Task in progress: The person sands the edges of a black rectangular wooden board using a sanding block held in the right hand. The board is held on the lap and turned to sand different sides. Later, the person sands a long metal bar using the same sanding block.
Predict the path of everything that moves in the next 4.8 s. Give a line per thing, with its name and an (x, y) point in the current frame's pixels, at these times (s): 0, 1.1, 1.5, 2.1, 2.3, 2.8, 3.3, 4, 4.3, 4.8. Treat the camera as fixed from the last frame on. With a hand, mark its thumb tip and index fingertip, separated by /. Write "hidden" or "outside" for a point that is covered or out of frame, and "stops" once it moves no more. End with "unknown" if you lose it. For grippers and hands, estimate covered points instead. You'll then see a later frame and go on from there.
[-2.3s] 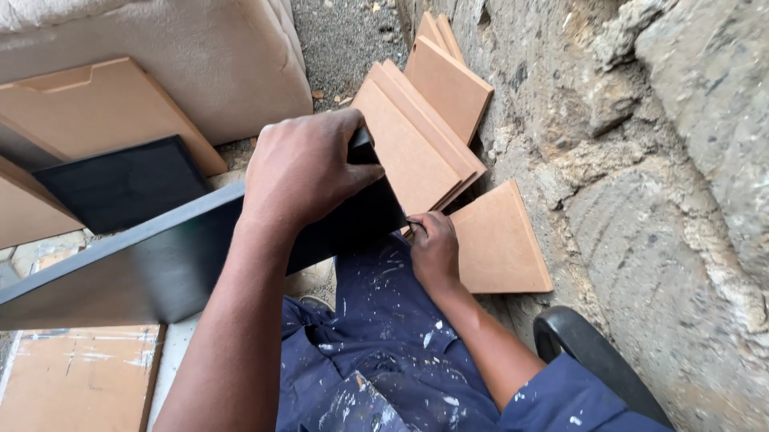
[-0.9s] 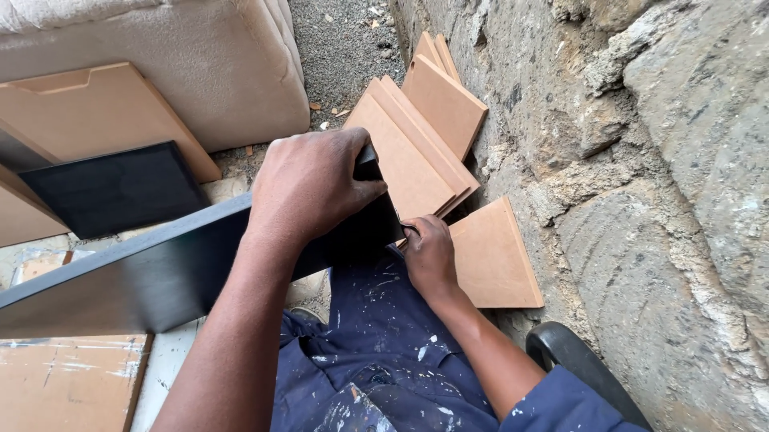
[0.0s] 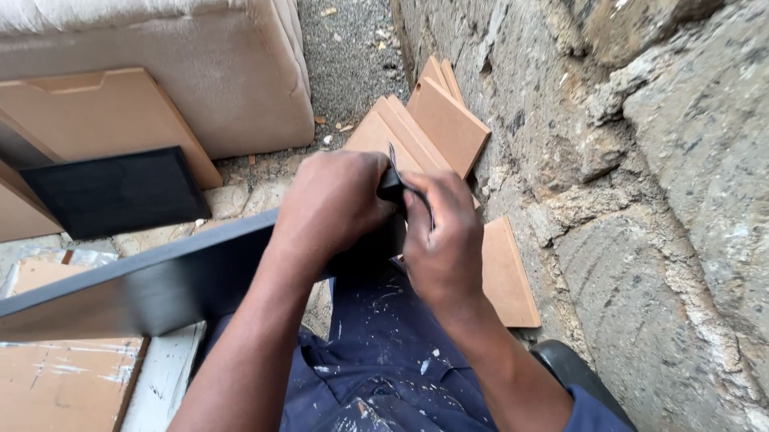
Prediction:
large black rectangular board: (204, 270) (194, 290) (190, 293) (186, 288) (179, 293) (266, 242) (252, 278) (221, 299) (229, 313) (244, 311)
folded black sandpaper: (406, 188) (408, 203) (442, 245) (399, 277) (391, 279) (302, 284) (360, 279) (272, 294) (310, 299) (329, 292)
left hand: (385, 199)/(378, 187) (385, 207)/(389, 115) (392, 213)/(390, 165) (377, 224)/(355, 187) (359, 220)/(343, 199) (195, 251)/(76, 262) (140, 298)/(73, 298) (191, 326)/(140, 275) (239, 343)/(203, 298) (273, 317)/(227, 276)
right hand: (409, 189)/(401, 178) (406, 197)/(400, 183) (447, 256)/(442, 246) (411, 285)/(398, 278) (390, 288)/(379, 275) (318, 294)/(303, 302) (389, 267)/(387, 258) (259, 285)/(256, 285) (298, 289)/(295, 291) (328, 282)/(330, 284)

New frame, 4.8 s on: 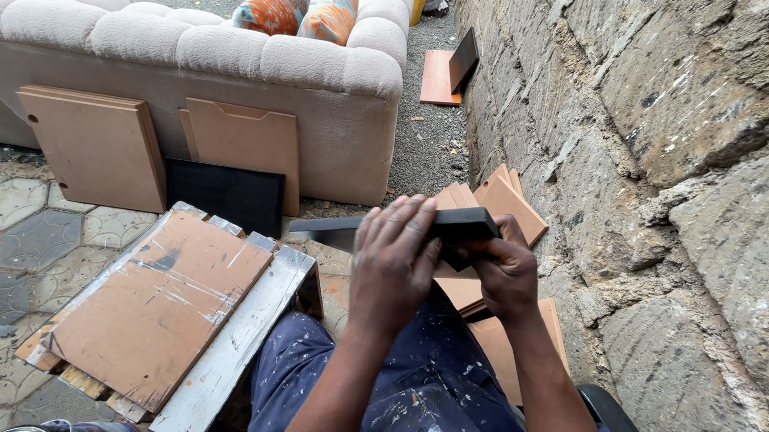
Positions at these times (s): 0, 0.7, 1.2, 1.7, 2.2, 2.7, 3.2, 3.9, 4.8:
large black rectangular board: (408, 242) (406, 222) (362, 185) (400, 250) (412, 253) (406, 261) (402, 256) stops
folded black sandpaper: (457, 254) (458, 245) (404, 247) (562, 273) (478, 316) (481, 307) (503, 314) (514, 309) (509, 305)
left hand: (440, 241)/(435, 201) (459, 210)/(414, 191) (428, 116)/(382, 165) (476, 225)/(433, 250) (442, 300)/(422, 252) (451, 340)/(428, 270) (461, 306)/(427, 260) (453, 301)/(425, 259) (444, 299)/(425, 258)
right hand: (458, 247)/(459, 248) (465, 236)/(469, 235) (406, 258)/(409, 249) (604, 267)/(614, 267) (480, 321)/(465, 297) (475, 310)/(464, 282) (482, 335)/(469, 315) (496, 337)/(465, 323) (476, 329)/(463, 322)

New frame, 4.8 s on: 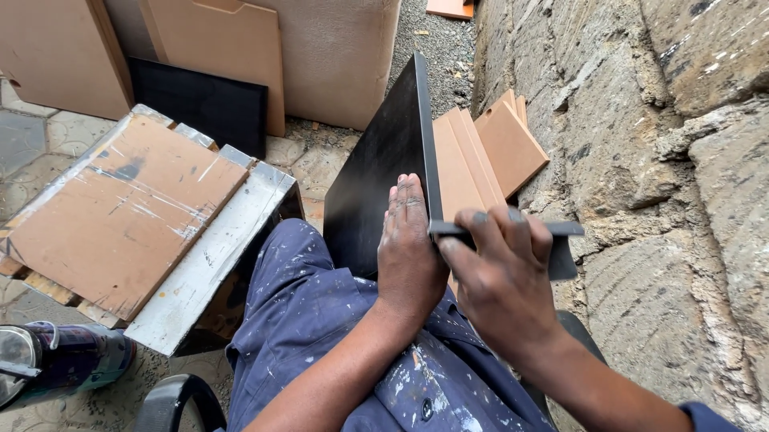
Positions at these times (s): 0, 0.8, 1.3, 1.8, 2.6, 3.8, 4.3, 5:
folded black sandpaper: (499, 234) (479, 224) (496, 231) (495, 234) (492, 217) (485, 235) (492, 245) (484, 243)
left hand: (428, 227)/(411, 179) (430, 238)/(407, 182) (431, 238)/(410, 184) (433, 236)/(411, 184) (429, 249)/(413, 182) (427, 238)/(405, 187) stops
right hand: (459, 258)/(446, 250) (453, 248)/(439, 232) (458, 245)/(442, 242) (459, 245)/(446, 247) (465, 228)/(446, 229) (455, 245)/(437, 246) (466, 263)/(440, 259) (451, 261)/(439, 258)

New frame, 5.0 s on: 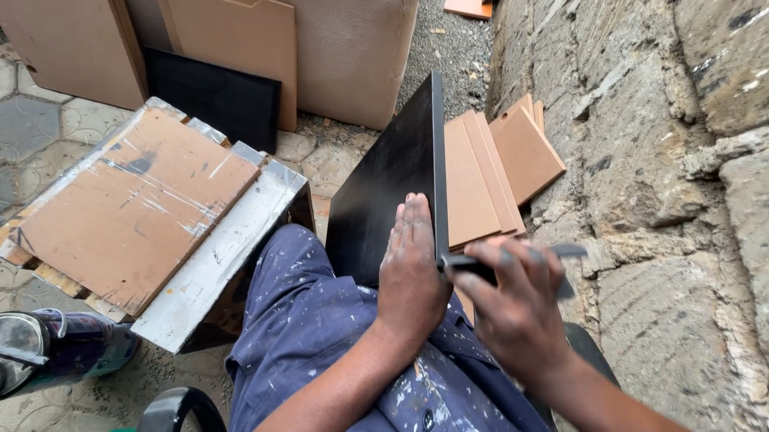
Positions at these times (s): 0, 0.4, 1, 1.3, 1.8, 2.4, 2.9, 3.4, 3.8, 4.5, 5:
folded black sandpaper: (505, 262) (502, 227) (503, 243) (500, 221) (499, 248) (497, 250) (490, 186) (488, 231) (488, 244) (489, 256) (490, 198)
right hand: (468, 278)/(456, 274) (478, 239)/(457, 231) (482, 257)/(456, 249) (464, 236)/(451, 235) (475, 270)/(458, 258) (478, 289)/(448, 259) (458, 195)/(446, 192) (444, 244)/(436, 242) (469, 281)/(439, 255) (462, 276)/(447, 264) (455, 213)/(442, 203)

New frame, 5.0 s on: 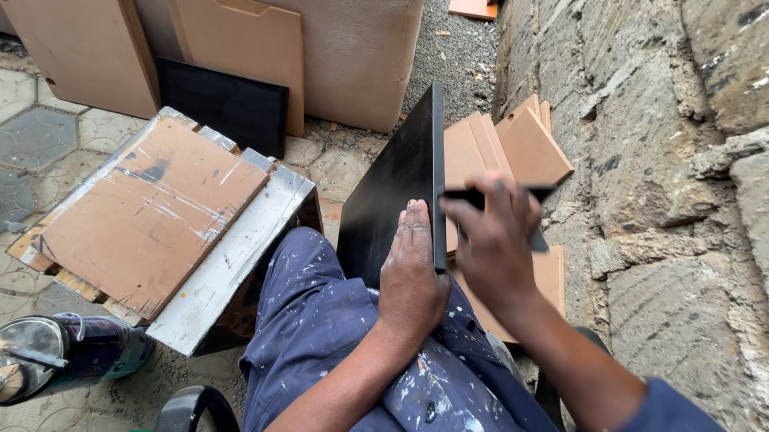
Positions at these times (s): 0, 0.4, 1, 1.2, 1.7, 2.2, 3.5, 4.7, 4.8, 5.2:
large black rectangular board: (394, 196) (392, 194) (384, 181) (388, 183) (388, 191) (376, 213) (404, 248) stops
folded black sandpaper: (493, 202) (491, 212) (467, 218) (449, 217) (425, 221) (423, 255) (476, 159) (479, 260) (484, 227) (478, 229)
left hand: (430, 264)/(422, 203) (428, 261)/(420, 201) (442, 258)/(400, 203) (409, 208)/(400, 198) (402, 167)/(377, 157) (374, 83)/(375, 105) (445, 109)/(439, 152) (456, 115)/(433, 151) (452, 118)/(452, 154) (439, 131)/(457, 139)
right hand: (459, 217)/(446, 207) (449, 228)/(440, 221) (454, 238)/(446, 219) (438, 225)/(435, 209) (395, 250)/(416, 205) (404, 268)/(407, 242) (454, 164)/(442, 153) (468, 275)/(444, 258) (464, 234)/(452, 231) (459, 236)/(444, 236)

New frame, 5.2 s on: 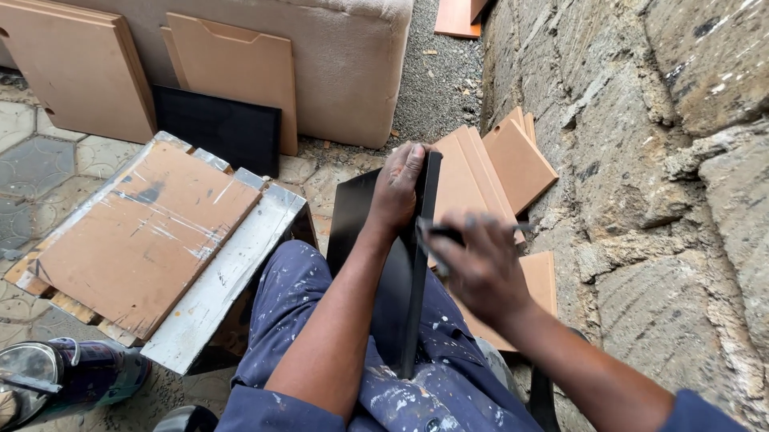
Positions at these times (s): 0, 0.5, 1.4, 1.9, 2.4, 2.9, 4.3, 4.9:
large black rectangular board: (392, 254) (384, 242) (288, 210) (336, 164) (448, 231) (424, 228) (386, 221) (384, 246)
folded black sandpaper: (457, 235) (461, 178) (332, 255) (312, 219) (337, 257) (327, 215) (315, 182) (319, 179)
left hand: (417, 144)/(435, 152) (430, 273)/(391, 219) (302, 184)/(285, 172) (271, 178)/(263, 181) (305, 245)/(334, 252) (300, 222)/(302, 214) (207, 236)/(216, 199) (221, 231)/(240, 260)
right hand: (439, 243)/(425, 243) (452, 184)/(452, 169) (317, 262)/(310, 228) (321, 222)/(291, 202) (347, 257)/(309, 241) (332, 221)/(297, 197) (292, 195)/(297, 181) (321, 175)/(318, 166)

